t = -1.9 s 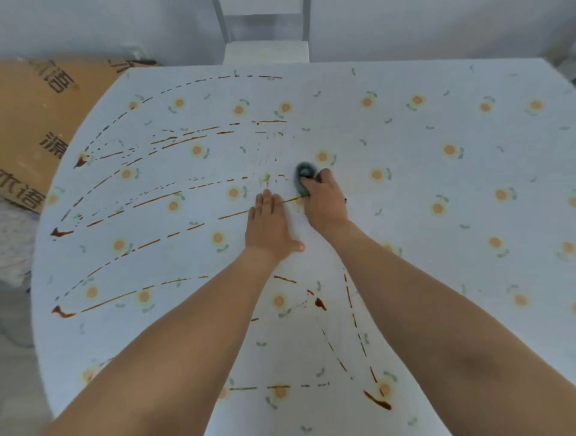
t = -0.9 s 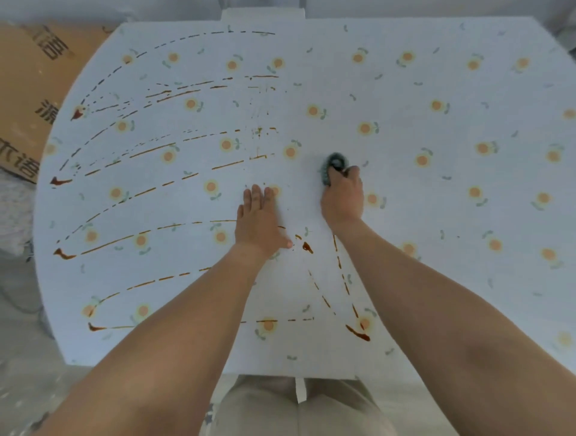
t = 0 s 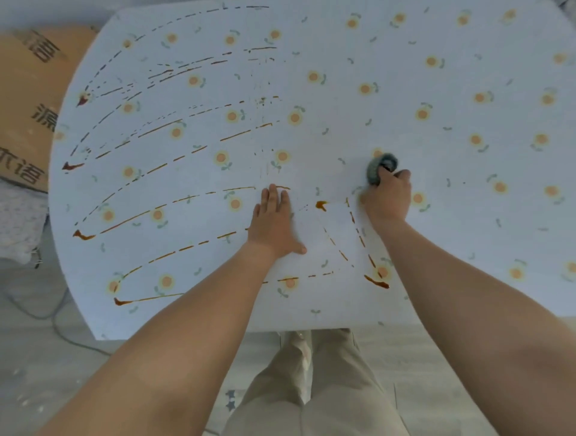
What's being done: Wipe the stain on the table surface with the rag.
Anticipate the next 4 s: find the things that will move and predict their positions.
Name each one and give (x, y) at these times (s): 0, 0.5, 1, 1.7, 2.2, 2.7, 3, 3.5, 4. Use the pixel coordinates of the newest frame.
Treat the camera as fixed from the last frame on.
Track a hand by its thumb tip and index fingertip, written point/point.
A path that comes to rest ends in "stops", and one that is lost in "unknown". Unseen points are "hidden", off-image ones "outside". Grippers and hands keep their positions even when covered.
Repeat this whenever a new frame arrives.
gray-green rag: (382, 167) (389, 193) (390, 222) (340, 278) (355, 291) (321, 292) (266, 248) (256, 103) (257, 30)
left hand: (304, 247)/(278, 188) (313, 274)/(288, 213) (310, 284)/(287, 220) (333, 316)/(302, 257) (325, 319)/(297, 267) (286, 329)/(264, 272) (244, 293)/(224, 250) (233, 147)/(210, 110) (229, 84)/(209, 45)
right hand: (378, 188)/(382, 171) (389, 215)/(389, 197) (392, 244)/(390, 224) (355, 308)/(342, 289) (358, 322)/(349, 300) (323, 313)/(318, 292) (270, 263)/(270, 246) (272, 110)/(265, 111) (267, 27)/(263, 22)

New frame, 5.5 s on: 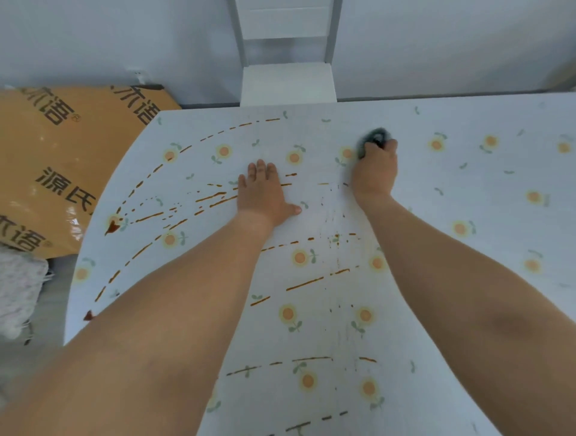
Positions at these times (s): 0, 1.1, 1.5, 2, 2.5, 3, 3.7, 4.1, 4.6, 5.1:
gray-green rag: (374, 142) (293, 216) (368, 223) (385, 252) (391, 274) (408, 324) (293, 405) (374, 432) outside outside
left hand: (300, 209)/(268, 158) (290, 279)/(256, 212) (296, 299)/(260, 236) (295, 320)/(258, 261) (294, 359)/(257, 285) (298, 412)/(262, 330) outside/(263, 408) outside/(260, 410) outside outside
right hand: (371, 162)/(367, 155) (300, 237)/(290, 225) (362, 246)/(357, 232) (381, 276)/(376, 263) (390, 302)/(385, 280) (405, 350)/(401, 328) (302, 433)/(292, 413) outside/(365, 434) outside outside

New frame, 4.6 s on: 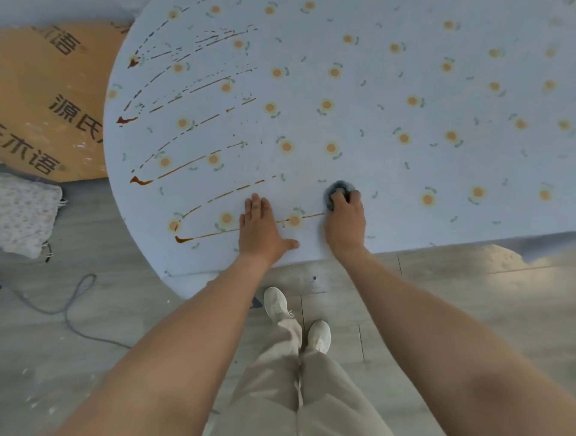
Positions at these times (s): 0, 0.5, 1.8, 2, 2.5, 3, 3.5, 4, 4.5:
gray-green rag: (338, 193) (363, 209) (242, 80) (243, 38) outside outside outside outside outside
left hand: (298, 242)/(259, 197) (298, 242)/(258, 196) (216, 117)/(198, 100) (219, 73)/(199, 51) (228, 26)/outside (232, 42)/outside (231, 41)/outside (231, 42)/outside (223, 50)/(190, 10)
right hand: (338, 215)/(335, 203) (359, 234)/(356, 218) (251, 91)/(247, 82) (250, 45)/(247, 38) outside outside outside outside (252, 2)/outside

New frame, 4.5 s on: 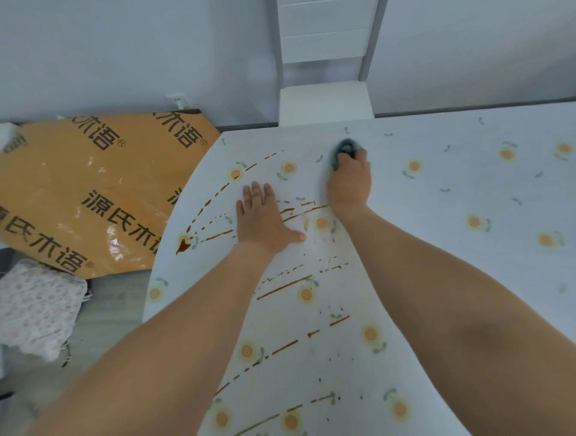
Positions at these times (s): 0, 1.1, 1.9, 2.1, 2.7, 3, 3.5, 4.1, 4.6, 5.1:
gray-green rag: (346, 152) (286, 227) (377, 246) (324, 271) (294, 353) (431, 362) (445, 418) outside outside outside
left hand: (301, 234)/(261, 181) (290, 283)/(245, 221) (286, 334)/(243, 266) (291, 356)/(245, 292) (307, 427)/(258, 344) (308, 428)/(261, 357) outside/(263, 429) outside outside outside
right hand: (343, 174)/(339, 162) (298, 244)/(285, 230) (382, 270)/(378, 247) (327, 293)/(321, 271) (308, 377)/(295, 355) (432, 396)/(431, 367) outside/(444, 419) outside outside outside

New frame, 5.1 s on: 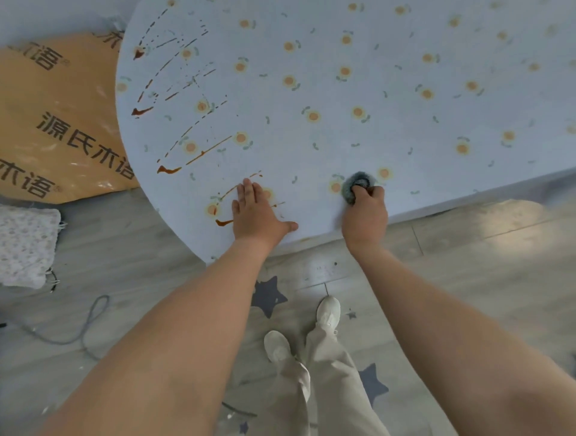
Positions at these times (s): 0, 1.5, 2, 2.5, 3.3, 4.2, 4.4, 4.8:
gray-green rag: (358, 186) (190, 45) outside outside outside (179, 31) (221, 17) (228, 36)
left hand: (296, 223)/(250, 182) (169, 75)/(146, 56) (176, 28)/outside (181, 40)/outside (174, 44)/(140, 11) (181, 85)/(146, 42) (179, 83)/(144, 44) (190, 109)/(153, 68)
right hand: (360, 212)/(356, 195) (202, 54)/(196, 50) outside outside outside (193, 42)/(183, 38) (224, 33)/(224, 32) (234, 49)/(231, 43)

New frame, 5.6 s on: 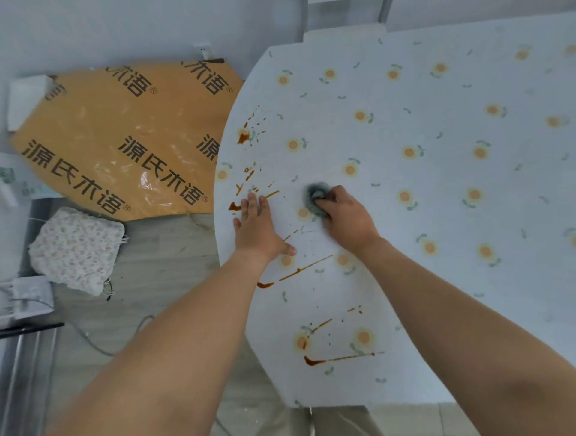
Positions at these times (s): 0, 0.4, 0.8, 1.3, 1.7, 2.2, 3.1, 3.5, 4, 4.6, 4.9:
gray-green rag: (318, 199) (284, 236) (319, 243) (316, 280) (399, 311) (391, 351) (381, 385) (321, 347) (277, 192) (286, 55) (286, 41)
left hand: (295, 250)/(256, 194) (303, 284)/(263, 233) (304, 303)/(263, 251) (309, 356)/(265, 294) (305, 372)/(268, 304) (318, 406)/(276, 346) (317, 405)/(277, 345) (284, 365)/(266, 336) (250, 245)/(229, 212) (251, 150)/(232, 100) (252, 149)/(233, 98)
right hand: (330, 215)/(320, 201) (294, 256)/(284, 244) (319, 265)/(312, 252) (318, 303)/(312, 289) (394, 338)/(393, 315) (388, 376)/(385, 352) (375, 414)/(376, 391) (319, 371)/(321, 346) (282, 204)/(282, 186) (292, 66)/(291, 58) (285, 57)/(287, 52)

